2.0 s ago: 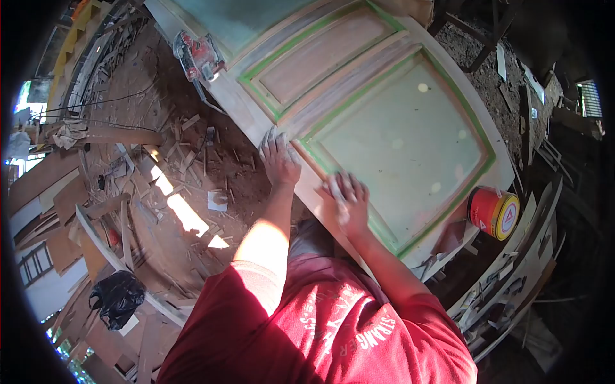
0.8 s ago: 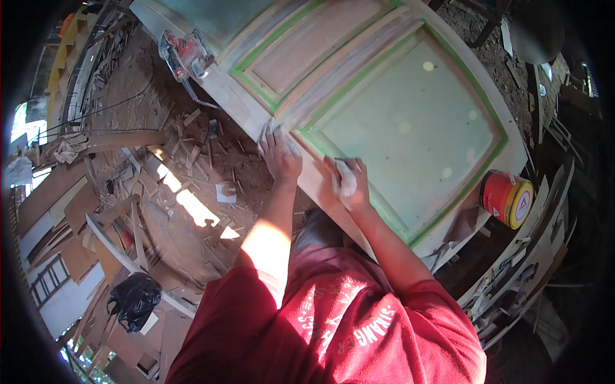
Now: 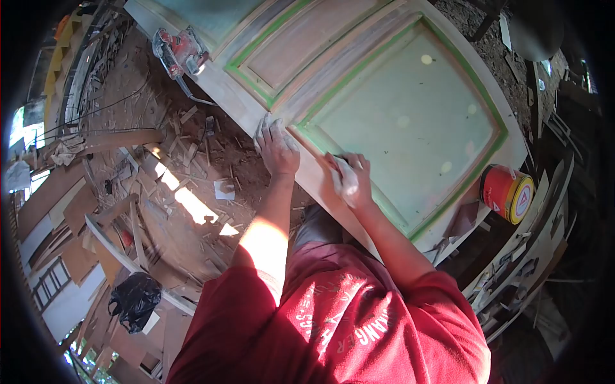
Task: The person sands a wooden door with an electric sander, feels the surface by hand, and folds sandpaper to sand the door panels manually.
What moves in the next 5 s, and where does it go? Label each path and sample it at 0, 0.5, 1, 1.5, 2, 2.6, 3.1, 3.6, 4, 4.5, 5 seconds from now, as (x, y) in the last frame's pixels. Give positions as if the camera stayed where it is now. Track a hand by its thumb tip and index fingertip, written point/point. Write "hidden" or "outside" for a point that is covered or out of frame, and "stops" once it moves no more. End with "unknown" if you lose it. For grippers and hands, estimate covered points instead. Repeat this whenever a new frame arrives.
small folded reddish-brown sandpaper: (332, 160) (340, 166) (327, 159) (315, 146) (307, 141) (310, 147) (328, 159) (332, 166) (342, 176) (330, 164) (335, 168)
right hand: (330, 163)/(326, 152) (338, 175)/(334, 161) (332, 165)/(325, 153) (316, 150)/(317, 139) (314, 153)/(312, 136) (323, 169)/(324, 149) (327, 164)/(326, 154) (334, 174)/(331, 162) (346, 184)/(344, 172) (335, 169)/(333, 158) (339, 177)/(337, 164)

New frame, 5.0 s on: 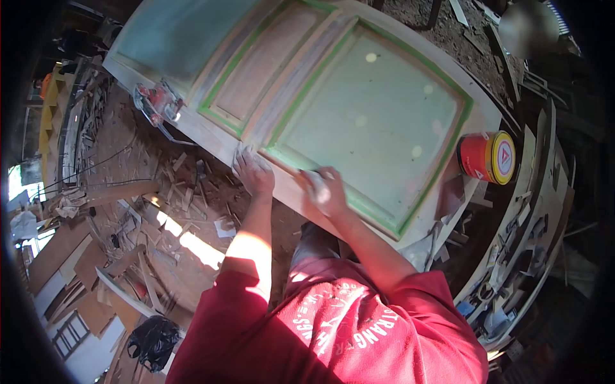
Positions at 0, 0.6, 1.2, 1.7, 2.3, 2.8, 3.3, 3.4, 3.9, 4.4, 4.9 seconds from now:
small folded reddish-brown sandpaper: (305, 177) (341, 201) (356, 209) (310, 178) (321, 190) (315, 188) (405, 241) (402, 239) (384, 229) (357, 232) (262, 159)
left hand: (256, 157)/(250, 146) (256, 158)/(249, 146) (255, 155)/(249, 145) (257, 157)/(247, 145) (256, 159)/(245, 147) (255, 158)/(244, 146) (348, 237)/(347, 208) (359, 245)/(360, 216) (357, 238)/(358, 211) (299, 183)/(286, 167) (255, 199)/(243, 187)
right hand: (311, 184)/(305, 172) (346, 208)/(343, 197) (361, 219)/(358, 206) (314, 183)/(310, 174) (329, 200)/(323, 185) (323, 195)/(315, 182) (396, 241)/(403, 237) (392, 238)/(401, 234) (387, 234)/(385, 225) (355, 242)/(361, 218) (262, 172)/(263, 148)

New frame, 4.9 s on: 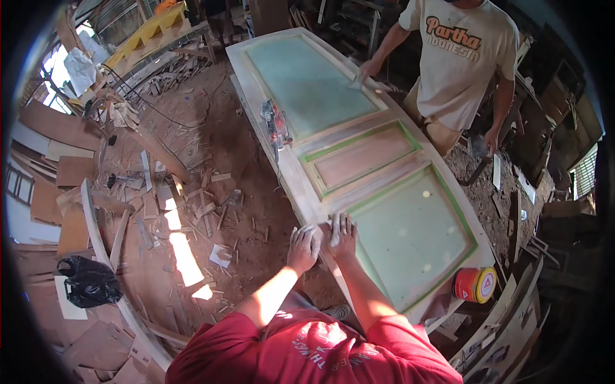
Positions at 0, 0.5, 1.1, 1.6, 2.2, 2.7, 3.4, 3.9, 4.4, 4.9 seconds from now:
small folded reddish-brown sandpaper: (332, 222) (360, 266) (405, 319) (400, 316) (381, 298) (378, 297) (361, 262) (373, 284) (383, 293) (388, 302)
left hand: (318, 244)/(315, 231) (347, 256)/(353, 245) (357, 275)/(363, 272) (349, 268)/(357, 263) (343, 261)/(354, 252) (335, 248)/(344, 237) (308, 226)/(313, 213) (324, 223)/(332, 209) (340, 238)/(347, 232) (355, 259)/(361, 258)
right hand: (327, 230)/(337, 215) (361, 275)/(367, 262) (410, 314)/(417, 305) (399, 314)/(407, 304) (379, 297)/(377, 292) (378, 294)/(376, 288) (359, 265)/(359, 257) (370, 283)/(370, 275) (379, 296)/(380, 288) (384, 301)/(384, 295)

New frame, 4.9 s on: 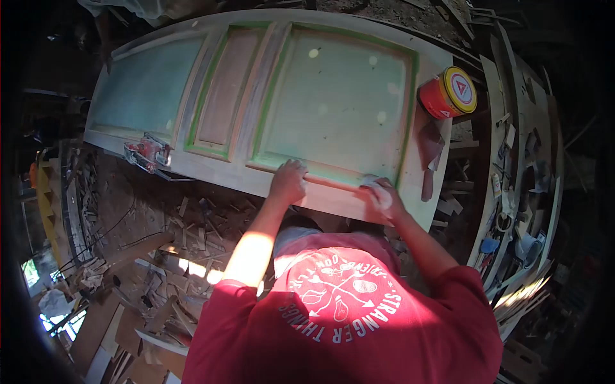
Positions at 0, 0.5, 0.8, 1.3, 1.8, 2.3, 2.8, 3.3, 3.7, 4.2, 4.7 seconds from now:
small folded reddish-brown sandpaper: (368, 188) (369, 187) (328, 175) (329, 181) (318, 178) (266, 163) (282, 165) (274, 165) (276, 165) (255, 161) (264, 166)
left hand: (300, 180)/(304, 172) (290, 176)/(293, 169) (292, 175)/(296, 169) (285, 176)/(289, 168) (263, 172)/(264, 163) (226, 176)/(228, 166) (219, 174)/(222, 166) (226, 173)/(229, 165) (230, 173)/(232, 165) (235, 178)/(237, 171) (245, 179)/(246, 166)
right hand: (364, 191)/(359, 185) (369, 192)/(364, 186) (332, 186)/(326, 174) (338, 191)/(332, 175) (323, 183)/(318, 172) (271, 170)/(267, 163) (280, 171)/(276, 164) (277, 171)/(272, 163) (279, 169)/(275, 163) (261, 165)/(256, 162) (265, 170)/(262, 164)

